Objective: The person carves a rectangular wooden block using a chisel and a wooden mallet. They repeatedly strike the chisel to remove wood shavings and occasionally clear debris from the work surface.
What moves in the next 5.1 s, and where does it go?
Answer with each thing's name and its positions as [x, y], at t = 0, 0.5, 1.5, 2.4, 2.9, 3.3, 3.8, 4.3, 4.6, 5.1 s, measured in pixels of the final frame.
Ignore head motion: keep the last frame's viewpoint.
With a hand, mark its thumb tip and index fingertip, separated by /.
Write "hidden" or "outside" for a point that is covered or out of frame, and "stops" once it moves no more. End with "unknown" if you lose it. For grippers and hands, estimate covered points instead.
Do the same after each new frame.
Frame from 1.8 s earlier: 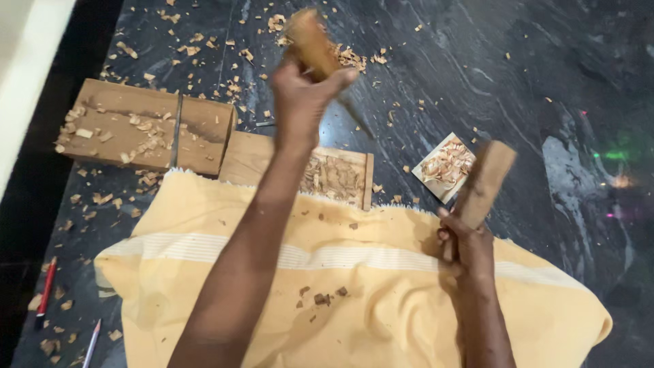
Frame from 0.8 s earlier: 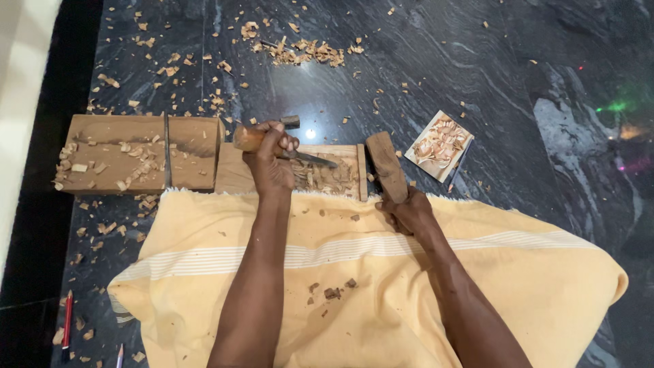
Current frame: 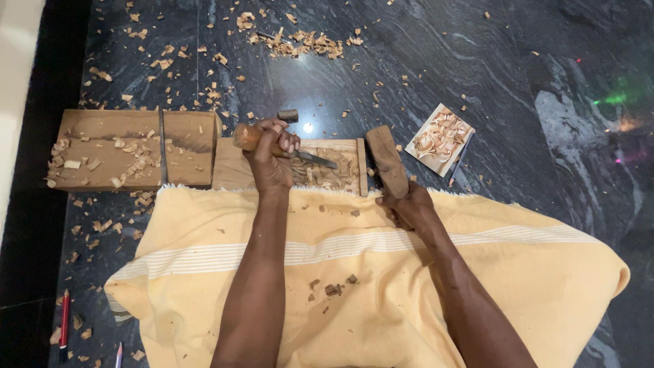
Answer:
wooden-handled flat chisel: [283, 149] [220, 137] [105, 172] [104, 162] [99, 158] [94, 161] [91, 157] [93, 159] [85, 164] [107, 139]
carved rectangular wooden block: [291, 167] [291, 167] [292, 167] [370, 125] [300, 158] [299, 150] [312, 114] [312, 163] [311, 172] [288, 163]
left hand: [276, 127]/[278, 127] [186, 116]/[198, 115] [28, 160]/[58, 154] [36, 152]/[55, 144] [31, 149]/[49, 139] [23, 148]/[44, 141] [20, 142]/[43, 138] [21, 144]/[43, 138] [10, 148]/[33, 140] [74, 99]/[63, 96]
right hand: [379, 201]/[387, 195] [362, 184]/[382, 157] [256, 198]/[253, 126] [398, 114]/[417, 107] [334, 151]/[333, 153] [308, 184]/[314, 126] [297, 159]/[284, 98] [300, 204]/[281, 145] [306, 195]/[283, 149] [283, 200]/[265, 140]

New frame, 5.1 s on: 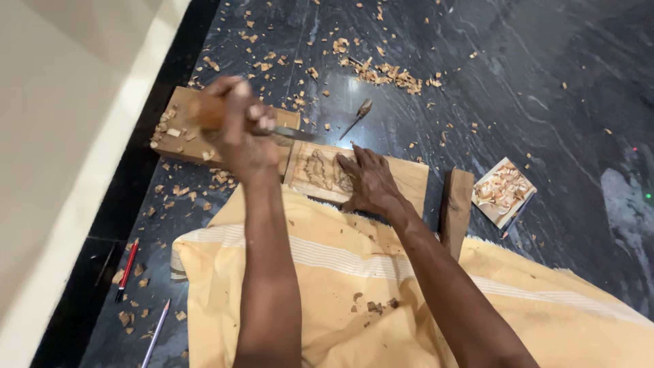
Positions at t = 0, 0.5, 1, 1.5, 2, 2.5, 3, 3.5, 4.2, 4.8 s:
wooden-handled flat chisel: [250, 123] [362, 68] [395, 174] [387, 173] [385, 170] [384, 172] [385, 170] [376, 164] [386, 163] [386, 165]
wooden mallet: [456, 215] [457, 216] [462, 219] [463, 218] [463, 221] [488, 181] [485, 178] [484, 160] [498, 182] [506, 173]
left hand: [242, 87]/[232, 83] [413, 79]/[381, 51] [433, 184]/[429, 169] [420, 176]/[420, 160] [420, 170]/[417, 159] [416, 175]/[417, 164] [414, 172]/[417, 159] [412, 164]/[413, 153] [413, 164]/[420, 148] [415, 164]/[419, 156]
right hand: [344, 212]/[342, 154] [440, 243]/[468, 212] [452, 235]/[455, 228] [453, 235]/[457, 226] [454, 237]/[456, 233] [452, 204]/[467, 193] [446, 205]/[455, 201] [454, 191]/[483, 177] [463, 202]/[486, 193] [463, 190]/[486, 181]

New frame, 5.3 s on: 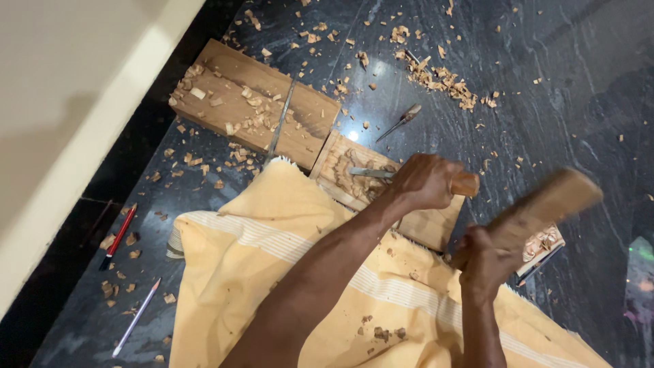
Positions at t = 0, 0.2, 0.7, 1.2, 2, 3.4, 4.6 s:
wooden-handled flat chisel: [415, 178] [412, 175] [413, 169] [408, 164] [436, 189] [412, 177] [408, 163]
wooden mallet: [526, 218] [541, 212] [554, 187] [494, 173] [507, 231] [518, 208] [557, 174]
left hand: [443, 187]/[452, 180] [444, 183]/[459, 167] [444, 177]/[450, 169] [445, 174]/[449, 155] [461, 196]/[465, 185] [438, 182]/[450, 177] [439, 167]/[446, 155]
right hand: [469, 230]/[483, 227] [475, 229]/[490, 224] [480, 214]/[502, 201] [479, 197]/[507, 192] [464, 247]/[482, 239] [466, 230]/[485, 222] [490, 201]/[525, 191]

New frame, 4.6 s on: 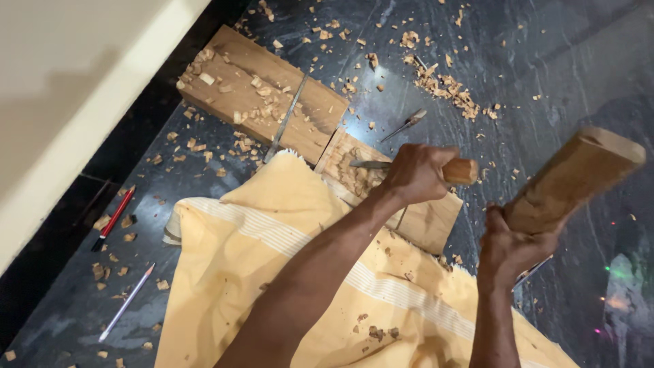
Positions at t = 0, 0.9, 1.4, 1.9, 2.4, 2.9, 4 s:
wooden-handled flat chisel: [414, 168] [420, 182] [417, 180] [417, 182] [413, 184] [413, 167] [421, 180]
wooden mallet: [560, 189] [515, 241] [534, 246] [509, 222] [494, 216] [508, 188] [515, 262]
left hand: [444, 174]/[453, 163] [447, 194]/[455, 185] [446, 190]/[454, 180] [441, 194]/[459, 181] [441, 189]/[455, 178] [451, 170]/[457, 156] [465, 200]/[457, 181]
right hand: [492, 211]/[528, 204] [464, 258]/[491, 252] [475, 251]/[509, 251] [452, 242]/[463, 239] [456, 235]/[489, 223] [480, 212]/[515, 207] [467, 270]/[484, 269]

